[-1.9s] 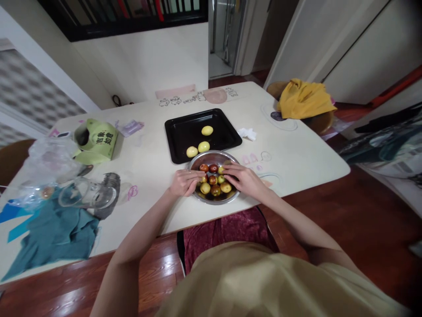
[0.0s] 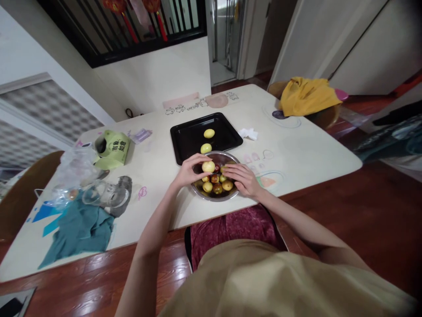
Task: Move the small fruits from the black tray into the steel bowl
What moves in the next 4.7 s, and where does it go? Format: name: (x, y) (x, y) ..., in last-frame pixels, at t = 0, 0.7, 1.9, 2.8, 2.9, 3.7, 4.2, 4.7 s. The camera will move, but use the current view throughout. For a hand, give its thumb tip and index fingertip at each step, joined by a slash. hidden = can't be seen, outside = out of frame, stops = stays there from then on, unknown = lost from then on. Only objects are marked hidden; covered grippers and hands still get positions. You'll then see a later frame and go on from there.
yellow lemon: (209, 133) (209, 133) (209, 133) (217, 134) (218, 142) (218, 179) stops
left hand: (212, 173)/(212, 162) (214, 178)/(216, 165) (207, 164)/(212, 164) (203, 163)/(210, 165) (203, 163)/(210, 165) (201, 162)/(209, 164) (201, 162)/(208, 163) (201, 149)/(207, 144)
right hand: (233, 183)/(221, 175) (232, 182)/(220, 176) (221, 140)/(215, 135) (218, 141)/(213, 132) (219, 148)/(214, 139) (219, 185)/(212, 176) (228, 182)/(222, 176) (233, 181)/(225, 180)

